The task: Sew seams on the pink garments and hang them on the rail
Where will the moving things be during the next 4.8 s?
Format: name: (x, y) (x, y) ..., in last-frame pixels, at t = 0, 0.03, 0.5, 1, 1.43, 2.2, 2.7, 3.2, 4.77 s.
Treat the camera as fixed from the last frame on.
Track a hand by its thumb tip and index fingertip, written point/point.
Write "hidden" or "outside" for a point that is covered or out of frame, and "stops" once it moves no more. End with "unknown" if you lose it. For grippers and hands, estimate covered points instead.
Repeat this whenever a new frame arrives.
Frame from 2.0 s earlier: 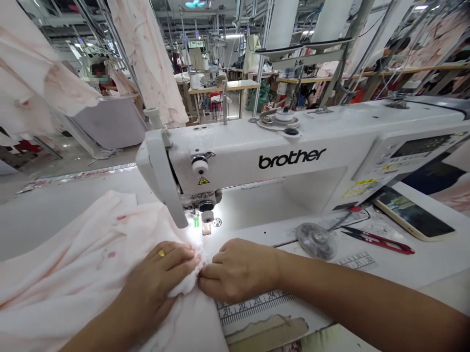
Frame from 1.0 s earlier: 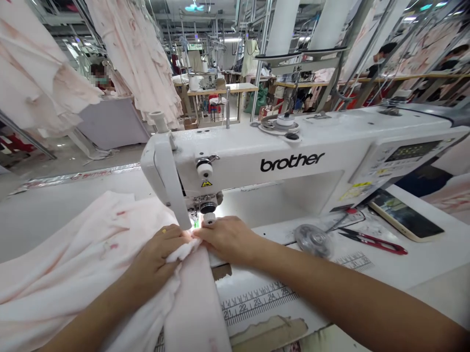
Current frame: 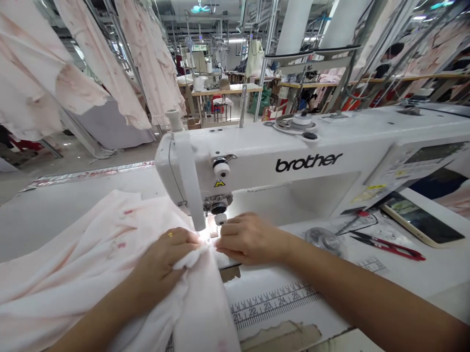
pink printed garment: (107, 259) (109, 258) (123, 256) (113, 260) (110, 257) (96, 266) (92, 292) (67, 286) (56, 351)
left hand: (187, 258)/(202, 258) (188, 256)/(201, 258) (192, 260)/(207, 255) (183, 274)/(214, 256) (182, 246)/(206, 235) (184, 245)/(206, 236) (180, 320)/(182, 274) (127, 279)/(158, 247) unknown
right hand: (219, 247)/(224, 249) (219, 249)/(223, 251) (221, 256)/(227, 258) (219, 255)/(213, 254) (214, 245)/(211, 234) (216, 238)/(217, 234) outside outside outside

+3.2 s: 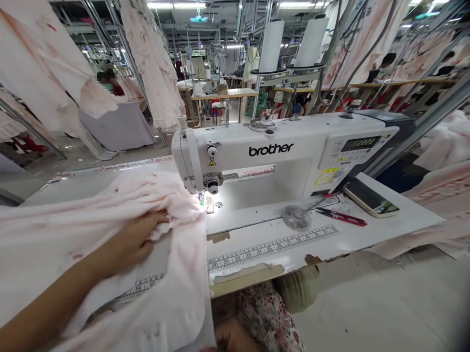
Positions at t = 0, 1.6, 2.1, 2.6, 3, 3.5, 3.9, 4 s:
pink printed garment: (110, 235) (113, 262) (120, 244) (127, 230) (138, 222) (135, 218) (136, 218) (134, 214)
right hand: outside (209, 326)/(198, 330) (203, 306)/(203, 303) (219, 297)/(225, 300) (218, 288)/(208, 287) (216, 272)/(211, 273) (214, 260)/(216, 262) (214, 261)/(216, 262)

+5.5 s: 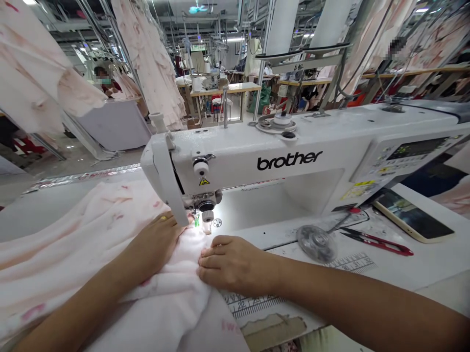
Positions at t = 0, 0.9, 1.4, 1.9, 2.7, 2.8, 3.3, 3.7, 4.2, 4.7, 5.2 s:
pink printed garment: (103, 259) (97, 264) (106, 248) (105, 250) (96, 261) (95, 262) (109, 254) (110, 254) (110, 256) (101, 254) (102, 247)
left hand: (176, 231)/(187, 232) (174, 252)/(194, 237) (177, 225)/(179, 234) (181, 228)/(186, 232) unknown
right hand: (204, 274)/(212, 276) (204, 274)/(209, 276) (201, 250)/(206, 256) (202, 240)/(202, 247) (203, 244)/(208, 246) (204, 244)/(210, 246) (211, 252)/(213, 254) (211, 252)/(220, 254) (211, 252)/(216, 254) (206, 249)/(206, 247) (206, 246)/(201, 231)

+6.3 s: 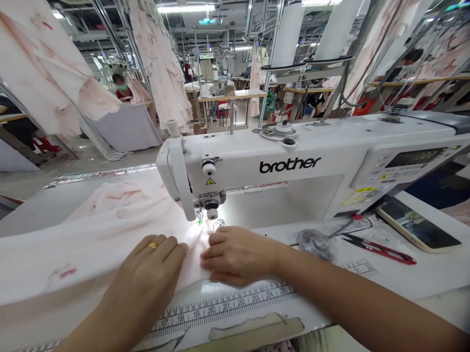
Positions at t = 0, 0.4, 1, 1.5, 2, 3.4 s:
pink printed garment: (99, 240) (105, 240) (103, 236) (104, 239) (108, 235) (107, 232)
left hand: (174, 254)/(185, 254) (194, 259)/(203, 262) (178, 246)/(191, 250) (190, 249)/(197, 246) (190, 246)/(204, 239) (196, 241)/(201, 245)
right hand: (209, 281)/(207, 270) (210, 291)/(212, 280) (209, 271)/(213, 268) (208, 276)/(211, 270) (209, 271)/(209, 268) (208, 257)/(205, 248)

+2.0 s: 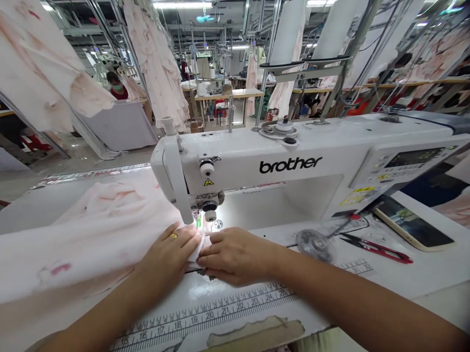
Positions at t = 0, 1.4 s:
right hand: (207, 275)/(207, 271) (206, 260)/(203, 251)

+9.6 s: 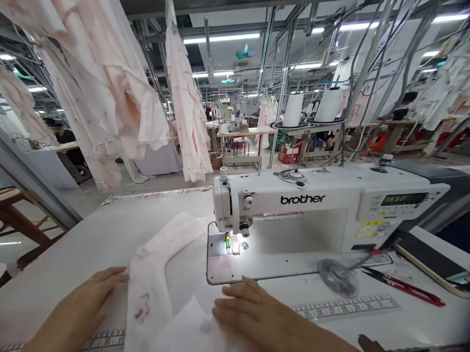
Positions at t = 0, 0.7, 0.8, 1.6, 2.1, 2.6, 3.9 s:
pink printed garment: (165, 293) (182, 294) (184, 296) (195, 294) (196, 285) (195, 274) (191, 280)
left hand: (118, 285)/(131, 276) (199, 274)/(212, 255) (202, 281)/(216, 259) (212, 273)/(225, 271) (214, 259)/(229, 250) (217, 249)/(232, 244) (226, 256)/(225, 253)
right hand: (236, 347)/(213, 315) (235, 297)/(220, 273) (233, 300)/(219, 273) (236, 306)/(227, 284) (238, 292)/(235, 266) (238, 283)/(237, 262) (231, 261)/(235, 257)

